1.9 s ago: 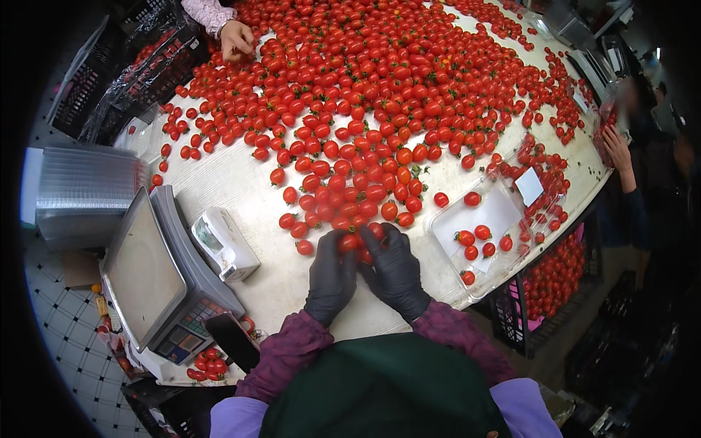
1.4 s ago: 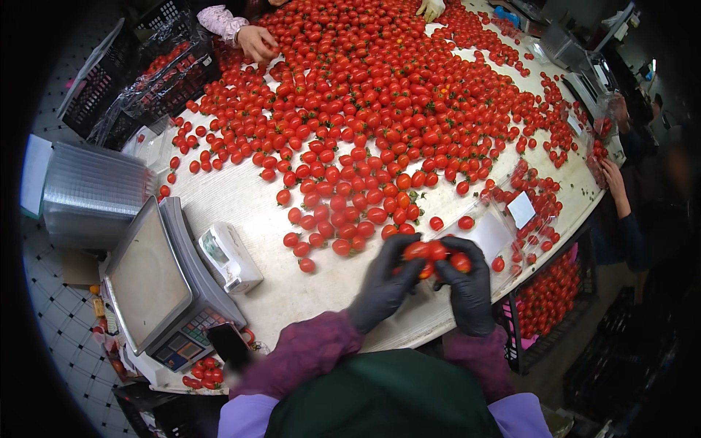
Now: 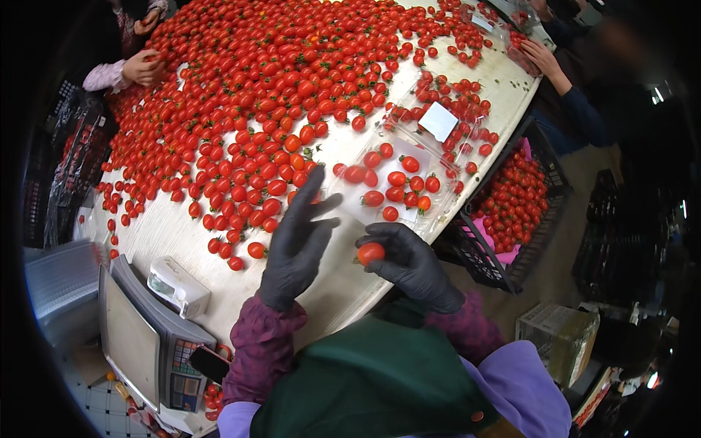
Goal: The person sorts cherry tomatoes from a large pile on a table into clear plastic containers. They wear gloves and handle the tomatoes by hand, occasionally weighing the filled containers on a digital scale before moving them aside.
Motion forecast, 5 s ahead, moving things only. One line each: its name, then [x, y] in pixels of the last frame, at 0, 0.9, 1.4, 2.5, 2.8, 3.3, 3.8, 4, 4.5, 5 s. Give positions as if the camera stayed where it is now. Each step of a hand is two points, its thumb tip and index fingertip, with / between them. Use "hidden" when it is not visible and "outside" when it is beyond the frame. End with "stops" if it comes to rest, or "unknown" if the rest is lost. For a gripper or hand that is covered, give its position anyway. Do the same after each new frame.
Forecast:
orange-red cherry tomato: [370, 254] [462, 219] [381, 252] [343, 249] [366, 244] [411, 233] [458, 220] [480, 232] [499, 210] hidden
small bunch of cherry tomatoes: [235, 254] [265, 239] [296, 254] hidden hidden hidden hidden hidden hidden hidden
red cherry tomato: hidden hidden hidden hidden hidden [257, 192] [453, 199] [476, 212] hidden hidden
small bunch of cherry tomatoes: hidden hidden hidden hidden hidden [233, 208] [266, 195] [347, 188] hidden hidden
left hand: [328, 226]/[319, 178] [274, 247]/[265, 225] [319, 258]/[308, 235] [232, 270]/[228, 253] [251, 220]/[244, 202] [257, 216]/[245, 199] [268, 199]/[272, 191] [355, 199]/[350, 164] [259, 239]/[250, 220] [238, 265]/[225, 249]
right hand: [370, 263]/[368, 239] [460, 222]/[465, 208] [360, 258]/[353, 243] [331, 256]/[334, 245] [272, 204]/[269, 195] [258, 195]/[255, 183] [470, 199]/[450, 191] [491, 213]/[476, 203] [492, 209]/[502, 194] [460, 193]/[473, 176]

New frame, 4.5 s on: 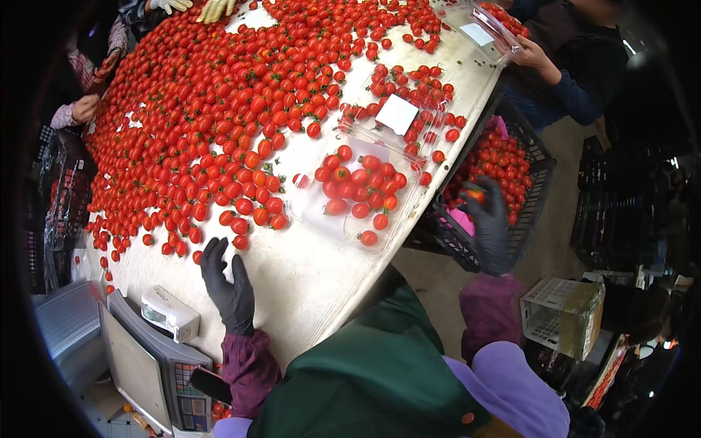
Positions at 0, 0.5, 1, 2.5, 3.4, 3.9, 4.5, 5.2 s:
handful of red cherry tomatoes: hidden [254, 217] [248, 227] [353, 184] hidden hidden hidden hidden
red cherry tomato with stem: hidden hidden hidden [254, 219] [254, 219] [273, 219] [260, 276] [363, 192]
left hand: [234, 259]/[223, 241] [221, 286]/[207, 272] [259, 246]/[217, 218] [330, 207]/[327, 163] [245, 219]/[242, 198] [277, 230]/[265, 212] [274, 306]/[235, 284] [312, 256]/[293, 222]
right hand: [466, 196]/[475, 179] [431, 184]/[442, 165] [294, 266]/[294, 217] [376, 175]/[386, 153] [374, 179]/[378, 156] [295, 194]/[296, 173] [257, 288]/[253, 271] [364, 196]/[360, 181]

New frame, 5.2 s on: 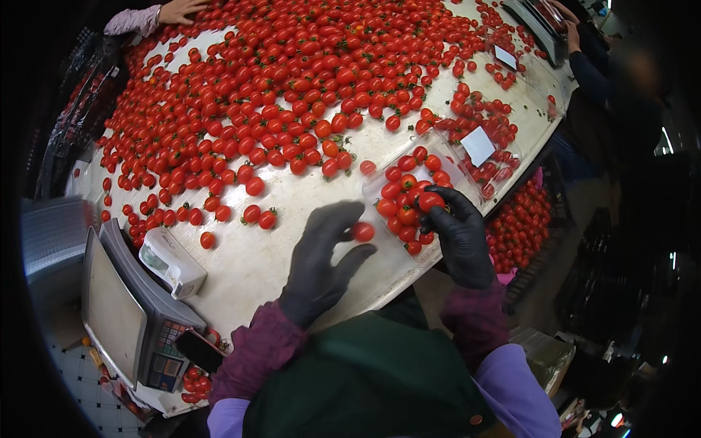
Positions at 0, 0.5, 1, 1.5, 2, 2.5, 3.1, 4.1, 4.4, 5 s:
red cherry tomato with stem: [430, 201] [437, 197] [459, 192] hidden hidden hidden hidden hidden hidden hidden
pair of cherry tomatoes: [260, 217] [260, 217] [273, 209] [449, 196] hidden hidden hidden hidden hidden hidden
red cherry tomato: hidden hidden hidden hidden hidden [430, 218] [466, 203] [444, 206] [440, 181] [500, 193]
small bunch of cherry tomatoes: hidden hidden hidden hidden hidden hidden [236, 206] [304, 206] [386, 188] hidden
left hand: [368, 249]/[363, 211] [260, 239]/[248, 214] [283, 218]/[279, 197] [445, 217]/[453, 192] [435, 216]/[451, 201] [417, 231]/[432, 200] [271, 232]/[264, 211] [297, 190]/[308, 183] [387, 201]/[389, 169] [351, 222]/[345, 197]
right hand: [432, 206]/[428, 190] [439, 202]/[438, 184] [463, 200]/[468, 183] [523, 222]/[530, 211] [517, 218]/[524, 207] [429, 221]/[417, 208] [465, 206]/[467, 196] [447, 196]/[444, 192] [448, 179]/[442, 166] [505, 190]/[500, 172]

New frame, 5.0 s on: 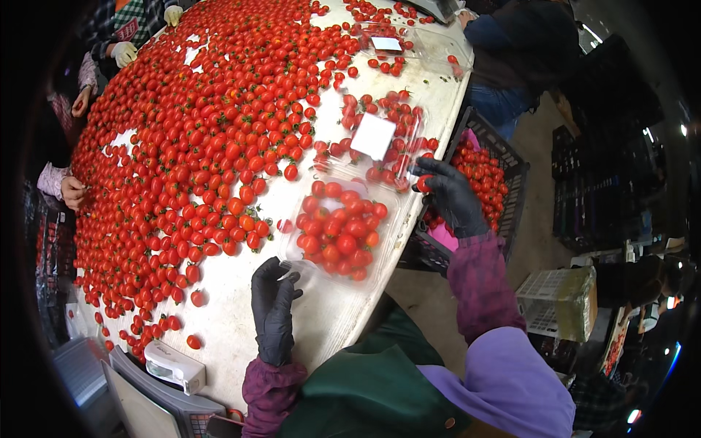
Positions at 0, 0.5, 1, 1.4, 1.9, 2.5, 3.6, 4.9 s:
handful of red cherry tomatoes: hidden hidden [205, 260] [204, 259] [251, 269] [317, 200] [322, 221] hidden
left hand: [287, 282]/[276, 259] [240, 317]/[226, 303] [224, 304]/[186, 293] [211, 265]/[182, 250] [266, 287]/[227, 252] [304, 194]/[296, 172] [280, 263]/[272, 236] [230, 280]/[212, 263]
right hand: [428, 178]/[418, 161] [417, 174]/[411, 158] [233, 257]/[236, 227] [191, 239]/[189, 229] [248, 272]/[244, 242] [378, 173]/[374, 155] [355, 238]/[351, 222] [480, 204]/[485, 179]

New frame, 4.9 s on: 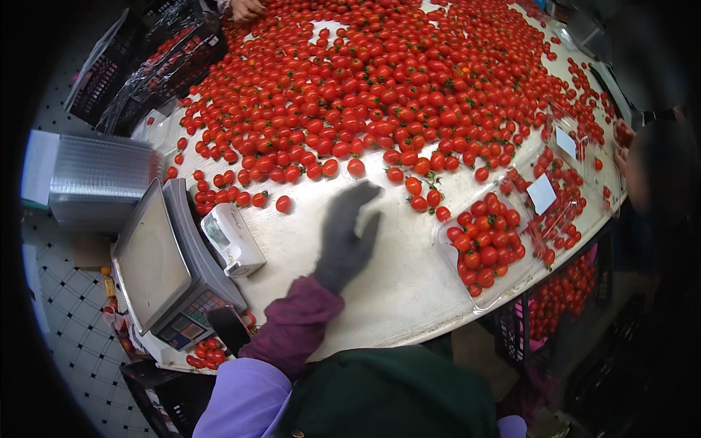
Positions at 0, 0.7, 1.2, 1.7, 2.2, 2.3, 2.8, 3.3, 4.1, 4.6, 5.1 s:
red cherry tomato with stem: hidden hidden hidden [383, 215] [375, 220] [363, 221] [488, 246] hidden hidden hidden hidden
small bunch of cherry tomatoes: hidden [336, 183] [330, 239] [340, 245] [332, 219] [347, 224] [484, 229] hidden hidden hidden hidden
red cherry tomato: hidden hidden hidden hidden hidden hidden hidden hidden [332, 185] [339, 183] [333, 226]
small bunch of cherry tomatoes: hidden hidden hidden hidden hidden hidden hidden hidden [300, 179] [304, 172] [325, 218]
left hand: [379, 214]/[380, 188] [344, 189]/[324, 151] [336, 267]/[329, 228] [348, 263]/[343, 241] [332, 235]/[335, 210] [340, 236]/[344, 211] [464, 239]/[494, 215] [309, 229]/[313, 201] [342, 220]/[341, 193] [323, 194]/[319, 165] [327, 229]/[329, 208]
right hand: [577, 314]/[594, 299] [353, 158]/[351, 122] [377, 233]/[369, 203] [396, 225]/[386, 205] [372, 232]/[375, 212] [361, 234]/[363, 214] [488, 258]/[503, 226] [522, 278]/[534, 259] [384, 193]/[392, 166] [337, 200]/[347, 170] [328, 226]/[334, 204]

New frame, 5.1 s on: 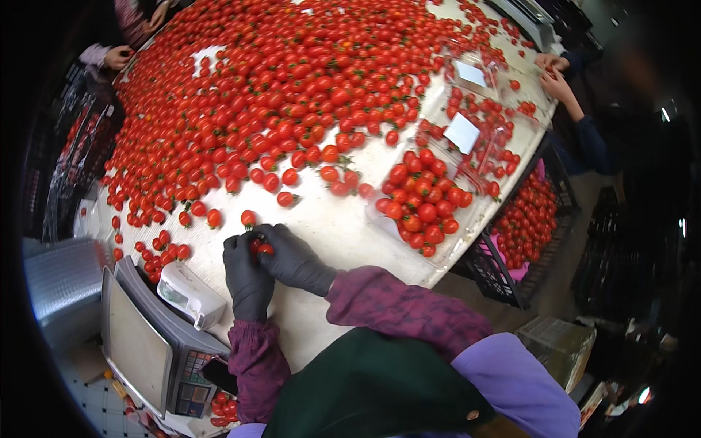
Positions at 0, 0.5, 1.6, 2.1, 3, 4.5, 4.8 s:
red cherry tomato: [266, 250] [396, 256] [395, 290] hidden hidden hidden hidden
small bunch of cherry tomatoes: [255, 246] [336, 245] [326, 292] [395, 307] hidden hidden hidden
small bunch of cherry tomatoes: hidden hidden hidden hidden hidden [306, 303] [386, 209]
left hand: [262, 255]/[255, 235] [345, 252]/[333, 230] [322, 286]/[332, 273] [395, 322]/[396, 278] [265, 254]/[264, 237] [304, 295]/[311, 286] [389, 222]/[392, 188]
right hand: [261, 252]/[258, 229] [381, 260]/[392, 238] [395, 295]/[393, 284] [407, 300]/[397, 285] [285, 169]/[278, 159] [347, 304]/[348, 303] [459, 249]/[465, 236]

